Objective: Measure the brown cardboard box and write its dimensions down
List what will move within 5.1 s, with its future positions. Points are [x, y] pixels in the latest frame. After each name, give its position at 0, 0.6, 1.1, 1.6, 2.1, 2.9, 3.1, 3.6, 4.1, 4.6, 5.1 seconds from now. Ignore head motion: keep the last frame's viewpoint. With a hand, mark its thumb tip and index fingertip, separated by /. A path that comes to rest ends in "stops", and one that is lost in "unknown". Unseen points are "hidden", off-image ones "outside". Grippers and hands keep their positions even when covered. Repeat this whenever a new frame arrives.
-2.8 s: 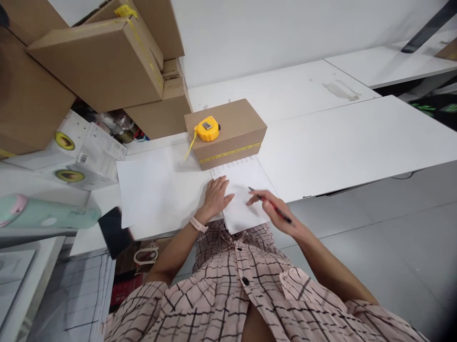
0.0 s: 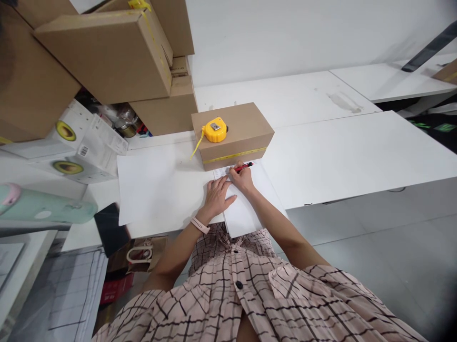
yellow tape measure: [216, 130] [216, 130] [216, 130] [216, 130] [215, 132] [178, 127] [170, 131] [179, 134] [197, 164] [236, 162] [244, 160]
red and black pen: [241, 168] [242, 168] [241, 169] [272, 183] [265, 183] stops
left hand: [235, 195]/[233, 183] [234, 195]/[232, 183] [234, 195]/[233, 184] [221, 176]/[219, 172] [226, 141]/[210, 124] [174, 114]/[175, 122] [168, 118]/[171, 127] [176, 124]/[179, 131] [202, 166]/[202, 156] [234, 145]/[238, 150] [247, 138]/[247, 149]
right hand: [232, 169]/[236, 172] [232, 168]/[236, 171] [231, 168]/[236, 171] [272, 184]/[266, 175] [276, 180]/[269, 170] [276, 106]/[279, 111] [265, 114]/[267, 114] [256, 119]/[260, 121] [263, 102]/[264, 105] [240, 110]/[236, 109] [241, 115]/[228, 106]

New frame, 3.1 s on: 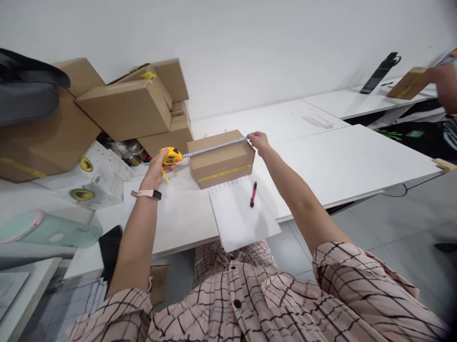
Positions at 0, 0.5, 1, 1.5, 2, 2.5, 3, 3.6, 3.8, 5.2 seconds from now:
yellow tape measure: [171, 157] [178, 158] [193, 181] [224, 176] [233, 175] [236, 175] [231, 175] [182, 169] [180, 160] [232, 187]
small brown cardboard box with yellow tape: [221, 159] [221, 159] [221, 159] [221, 159] [221, 159] [221, 159] [219, 159] [219, 158] [218, 153] [215, 147]
left hand: [168, 147]/[171, 154] [175, 151]/[178, 156] [195, 181]/[196, 174] [219, 162]/[225, 167] [230, 156]/[233, 165] [234, 156]/[236, 164] [232, 160]/[233, 166] [183, 163]/[182, 162] [180, 150]/[180, 151] [239, 186]/[231, 178]
right hand: [247, 137]/[249, 137] [241, 142]/[245, 143] [242, 129]/[244, 131] [227, 136]/[224, 135] [228, 140]/[218, 134] [223, 137]/[214, 135] [224, 137]/[216, 132] [241, 129]/[241, 138] [238, 118]/[238, 128] [219, 120]/[227, 127]

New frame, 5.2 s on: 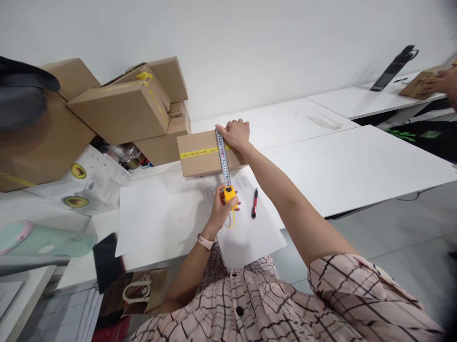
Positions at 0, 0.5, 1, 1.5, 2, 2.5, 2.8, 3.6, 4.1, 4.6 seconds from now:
yellow tape measure: [230, 197] [219, 226] [226, 241] [212, 224] [188, 210] stops
red and black pen: [254, 203] [254, 203] [254, 203] [253, 206] [252, 201] [236, 194] stops
small brown cardboard box with yellow tape: [213, 152] [215, 167] [211, 165] stops
left hand: [237, 197]/[229, 186] [225, 234]/[218, 214] [235, 254]/[228, 226] [220, 232]/[202, 208] [194, 214]/[185, 198] [232, 216]/[232, 205] stops
right hand: [217, 124]/[226, 131] [222, 148]/[228, 147] [257, 161]/[249, 171] [246, 196]/[251, 197] [250, 195]/[246, 194] [224, 189]/[226, 194] [224, 191]/[230, 193] [226, 193]/[232, 196] stops

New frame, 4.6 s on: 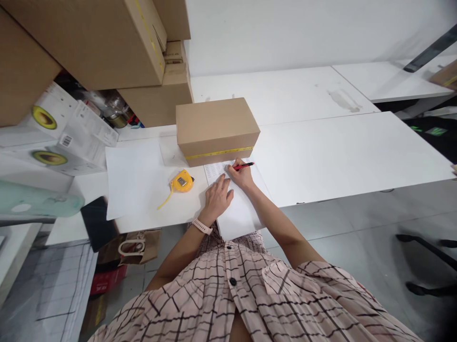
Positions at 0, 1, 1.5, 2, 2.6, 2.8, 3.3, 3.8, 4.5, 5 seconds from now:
yellow tape measure: [182, 181] [182, 181] [182, 181] [179, 181] [218, 187] [213, 180] [147, 125] [158, 125] [227, 187] [231, 168]
red and black pen: [241, 166] [242, 165] [243, 166] [269, 180] [277, 188] stops
left hand: [231, 191]/[229, 180] [231, 191]/[229, 180] [231, 191]/[229, 180] [203, 185]/[201, 178] [221, 191]/[218, 177] [217, 184]/[214, 167] [145, 112]/[144, 114] [156, 115]/[157, 116] [226, 182]/[233, 178] [233, 152]/[237, 158]
right hand: [229, 166]/[236, 170] [231, 166]/[237, 169] [230, 166]/[237, 169] [267, 175]/[261, 169] [233, 180]/[224, 181] [230, 172]/[228, 173] [251, 107]/[256, 110] [242, 109]/[248, 118] [228, 79]/[225, 87] unknown

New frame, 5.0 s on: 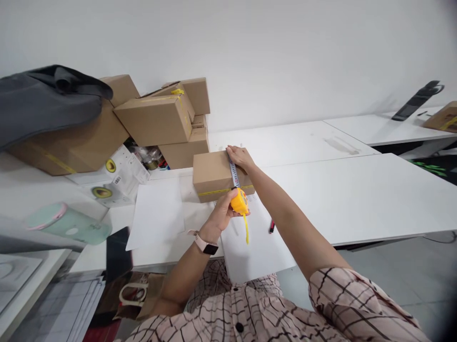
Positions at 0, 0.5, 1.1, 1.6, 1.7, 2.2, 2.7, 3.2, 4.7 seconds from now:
yellow tape measure: [239, 202] [238, 203] [193, 186] [223, 206] [238, 217] [258, 233] [264, 234] [265, 235] [197, 208]
small brown cardboard box with yellow tape: [223, 175] [223, 175] [230, 173] [232, 172] [231, 173] stops
left hand: [239, 189]/[243, 194] [237, 196]/[241, 196] [196, 184]/[194, 177] [229, 207]/[224, 192] [244, 219]/[240, 206] [265, 231]/[260, 223] [271, 231]/[265, 223] [272, 234]/[265, 223] [209, 218]/[198, 201]

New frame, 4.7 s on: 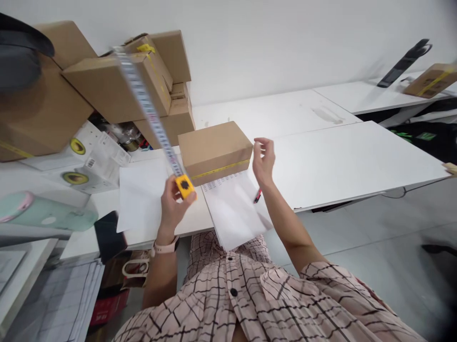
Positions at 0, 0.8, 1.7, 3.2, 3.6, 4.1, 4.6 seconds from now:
yellow tape measure: [185, 186] [214, 202] [198, 146] stops
red and black pen: [258, 194] [264, 187] [252, 176] [238, 176] stops
left hand: [197, 194]/[185, 178] [220, 215]/[211, 180] [238, 207]/[234, 194] stops
right hand: [258, 143]/[255, 138] [254, 188]/[252, 192] [244, 172]/[246, 178] [227, 178]/[233, 181] stops

